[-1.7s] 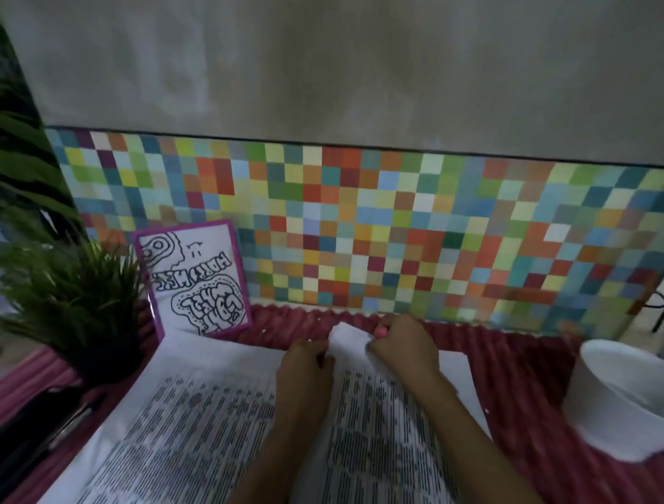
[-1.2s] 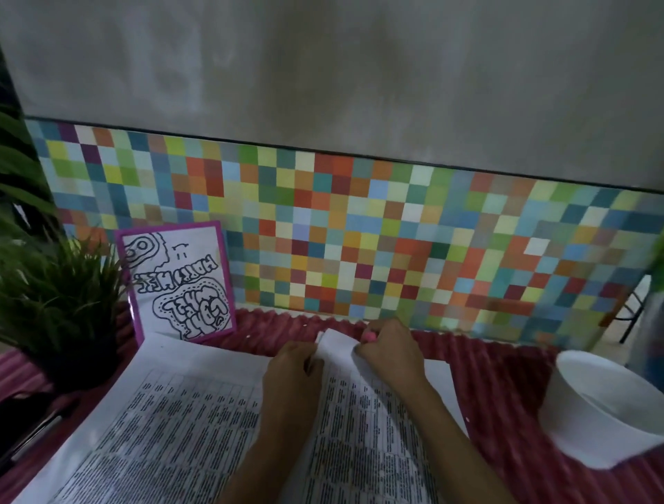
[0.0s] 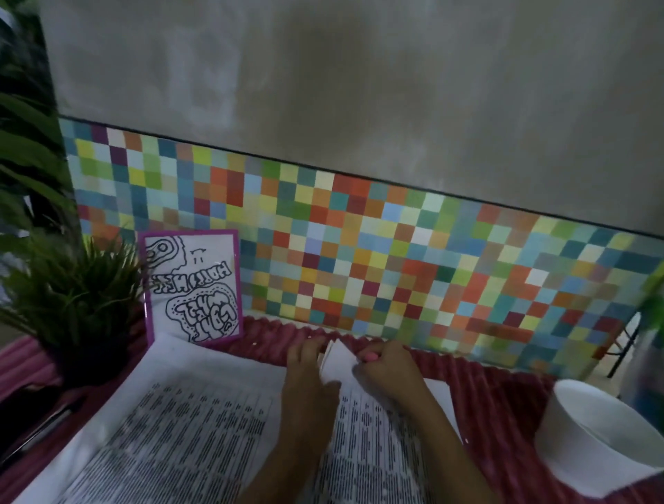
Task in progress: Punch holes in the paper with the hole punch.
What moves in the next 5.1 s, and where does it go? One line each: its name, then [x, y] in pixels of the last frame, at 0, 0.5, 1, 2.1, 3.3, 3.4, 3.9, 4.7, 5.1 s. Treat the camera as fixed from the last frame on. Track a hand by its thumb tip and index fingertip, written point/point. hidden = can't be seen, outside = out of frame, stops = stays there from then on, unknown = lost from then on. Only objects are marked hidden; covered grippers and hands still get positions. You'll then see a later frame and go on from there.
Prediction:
pink-handled hole punch: [370, 356] [377, 340] [402, 316] [379, 324] [423, 343] [426, 346] [426, 348] [427, 346] [447, 355]
printed paper sheet: [368, 442] [370, 466] [369, 465] [367, 475] [383, 490] [384, 496] [386, 497] outside [404, 501]
left hand: [335, 377]/[327, 334] [329, 362]/[335, 375] [334, 362]/[338, 360] [340, 363]/[348, 363] [338, 356]/[334, 379] [337, 357]/[334, 380] [339, 358]/[332, 382] [401, 364]/[393, 375] [388, 362]/[381, 372]
right hand: [364, 372]/[374, 376] [354, 344]/[350, 341] [385, 300]/[401, 267] [400, 279]/[388, 282] [443, 306]/[434, 302] [448, 306]/[437, 304] [451, 307]/[442, 312] [441, 304]/[439, 310] [460, 314]/[453, 311]

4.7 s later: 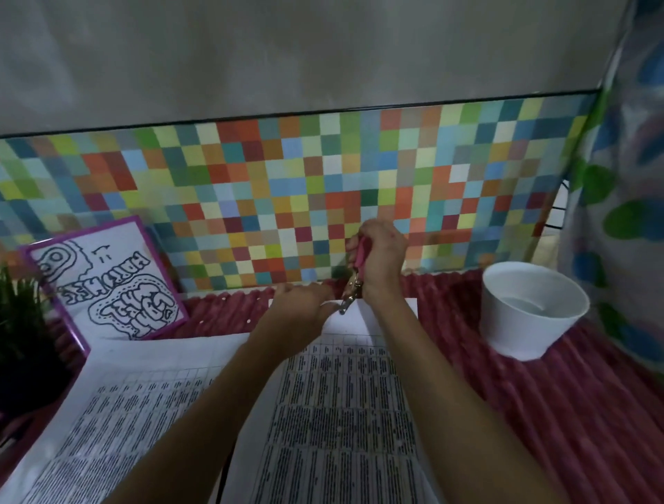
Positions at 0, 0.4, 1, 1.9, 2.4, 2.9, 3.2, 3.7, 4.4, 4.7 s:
pink-handled hole punch: [357, 273] [378, 275] [393, 273] [394, 273] [395, 269] [401, 270] [418, 266] [404, 258] [475, 175] [462, 138]
printed paper sheet: [334, 421] [335, 418] [334, 427] [336, 425] [337, 421] [341, 417] [333, 415] [332, 396] [295, 275] [269, 259]
left hand: [337, 298]/[332, 310] [325, 300]/[319, 310] [357, 296]/[353, 287] [365, 292]/[365, 301] [371, 291]/[371, 299] [377, 290]/[379, 298] [361, 289]/[362, 298] [301, 291]/[237, 260] [256, 322]/[248, 311] [244, 313]/[242, 303]
right hand: [363, 229]/[358, 235] [382, 232]/[375, 232] [402, 228]/[395, 232] [402, 229]/[389, 236] [399, 228]/[392, 225] [404, 223]/[397, 222] [410, 225]/[403, 215] [382, 282]/[396, 284] [415, 118]/[429, 128] [384, 70]/[391, 80]

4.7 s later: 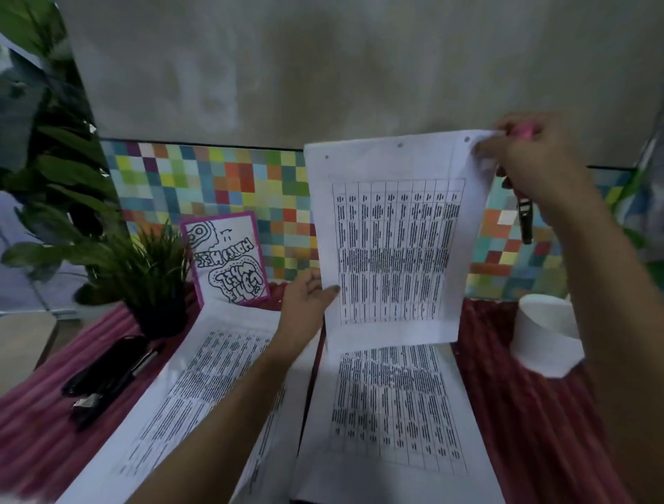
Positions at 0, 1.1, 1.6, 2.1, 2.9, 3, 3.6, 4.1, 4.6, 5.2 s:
pink-handled hole punch: [523, 193] hidden hidden [317, 288] [381, 306] [381, 308] [391, 297] [371, 280] [366, 274] [377, 265]
printed paper sheet: [392, 247] [222, 401] [223, 392] [230, 391] [242, 358] stops
printed paper sheet: [392, 405] [392, 405] [392, 405] [392, 405] [381, 366] [378, 367] [384, 377] [379, 368] [376, 371] [372, 366]
left hand: [334, 292]/[335, 284] [152, 429]/[150, 404] [151, 404]/[136, 405] [168, 409]/[151, 414] [346, 317]/[332, 307] [345, 318]/[334, 307] [345, 309]/[343, 321] [339, 305]/[339, 320] [342, 306]/[338, 326] [341, 303]/[344, 318]
right hand: [478, 146]/[481, 153] [309, 326]/[317, 312] [301, 323]/[306, 317] [315, 297]/[317, 304] [376, 312]/[383, 318] [377, 310]/[378, 315] [376, 312]/[378, 310] [356, 297]/[356, 298] [352, 293]/[366, 289] [386, 240]/[386, 229]

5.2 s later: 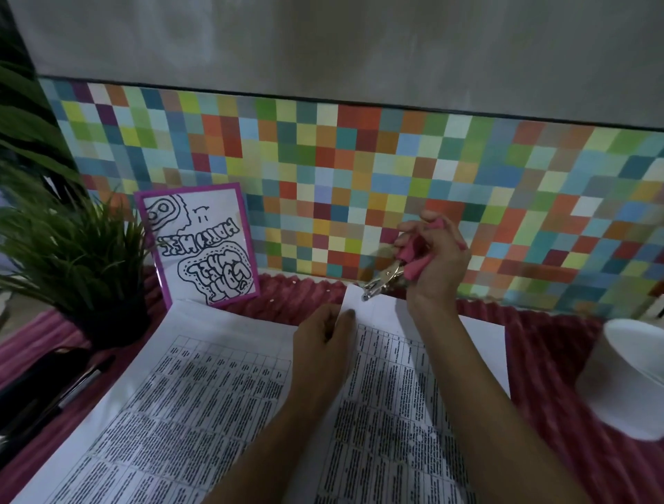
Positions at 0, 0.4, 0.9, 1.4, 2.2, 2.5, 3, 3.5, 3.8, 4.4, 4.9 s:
pink-handled hole punch: [403, 266] [402, 265] [401, 272] [394, 278] [449, 289] [449, 292] [449, 292] [444, 292] [449, 288] [490, 302] [487, 300]
printed paper sheet: [389, 416] [388, 415] [386, 423] [385, 426] [401, 444] [401, 448] [401, 444] [403, 452] [401, 447] [397, 451] [399, 454]
left hand: [349, 315]/[352, 336] [354, 312]/[358, 331] [353, 311]/[353, 333] [353, 308]/[355, 328] [350, 307]/[350, 332] [351, 306]/[349, 331] [350, 308]/[349, 332] [413, 313]/[409, 292] [419, 307]/[415, 315] [402, 316]/[398, 322] [451, 323]/[444, 326]
right hand: [418, 232]/[418, 216] [418, 229]/[417, 219] [417, 233]/[416, 229] [405, 241]/[400, 226] [461, 249]/[456, 240] [460, 247]/[456, 239] [459, 249]/[458, 248] [453, 248]/[452, 249] [458, 245]/[456, 240] [504, 257]/[505, 251] [502, 261]/[505, 256]

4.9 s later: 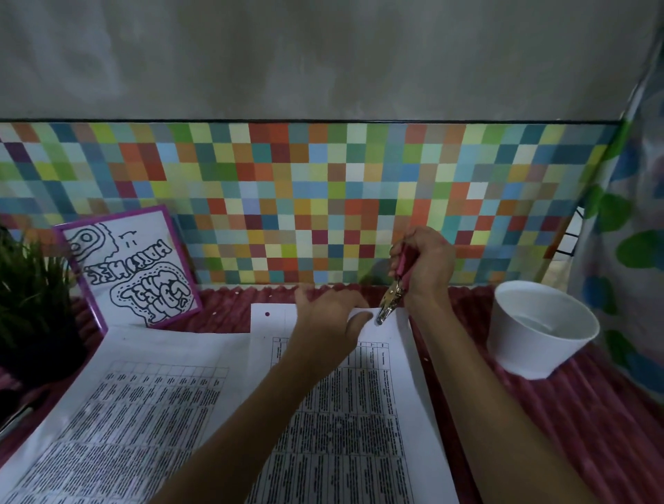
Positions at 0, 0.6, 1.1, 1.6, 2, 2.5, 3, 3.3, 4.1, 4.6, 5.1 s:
pink-handled hole punch: [397, 282] [398, 280] [421, 262] [444, 303] [466, 241] [537, 150] [435, 144] [296, 319] [238, 320] [343, 294] [346, 307]
printed paper sheet: [334, 431] [336, 429] [333, 424] [332, 382] [326, 306] [311, 248] [99, 258] [86, 456] [120, 451] [119, 436] [119, 436]
printed paper sheet: hidden hidden hidden hidden [309, 460] [309, 460] [309, 460] [309, 460] [309, 460] [309, 460] [340, 387]
left hand: [368, 307]/[365, 310] [373, 305]/[368, 310] [370, 300]/[363, 304] [303, 330]/[246, 286] [267, 321]/[259, 315] [255, 281]/[233, 279] [23, 215]/outside outside [36, 458]/[40, 467] [217, 368]/[212, 357] [296, 328]/[272, 312]
right hand: [406, 246]/[404, 242] [403, 244]/[395, 230] [385, 281]/[373, 270] [393, 284]/[399, 276] [419, 195]/[437, 204] [434, 87]/[453, 91] [335, 89]/[357, 98] [240, 316]/[255, 300] [240, 338]/[247, 326] [348, 294]/[352, 306] [346, 321]/[355, 321]

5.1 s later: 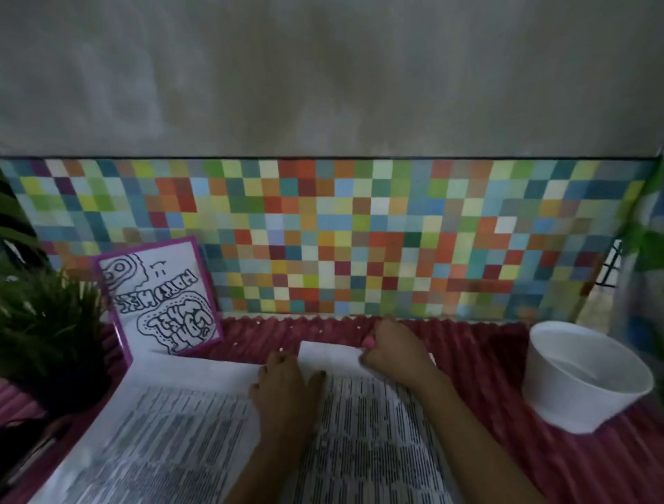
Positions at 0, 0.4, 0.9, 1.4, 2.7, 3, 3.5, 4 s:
pink-handled hole punch: [369, 342] [375, 333] [368, 320] [363, 282] [346, 300] [345, 302] [368, 308] [402, 309]
printed paper sheet: [368, 436] [352, 450] [331, 463] [321, 457] [302, 463] [298, 467] [306, 468] [345, 472]
left hand: [318, 363]/[293, 345] [308, 357]/[305, 351] [302, 346]/[297, 373] [306, 342]/[299, 369] [312, 342]/[318, 354] [313, 337]/[320, 350] [310, 334]/[310, 356] [310, 335]/[313, 353]
right hand: [369, 357]/[378, 357] [369, 355]/[386, 354] [339, 338]/[337, 321] [353, 249]/[374, 216] [358, 244]/[348, 258] [350, 249]/[343, 259] [374, 272]/[369, 264] [407, 263]/[402, 265]

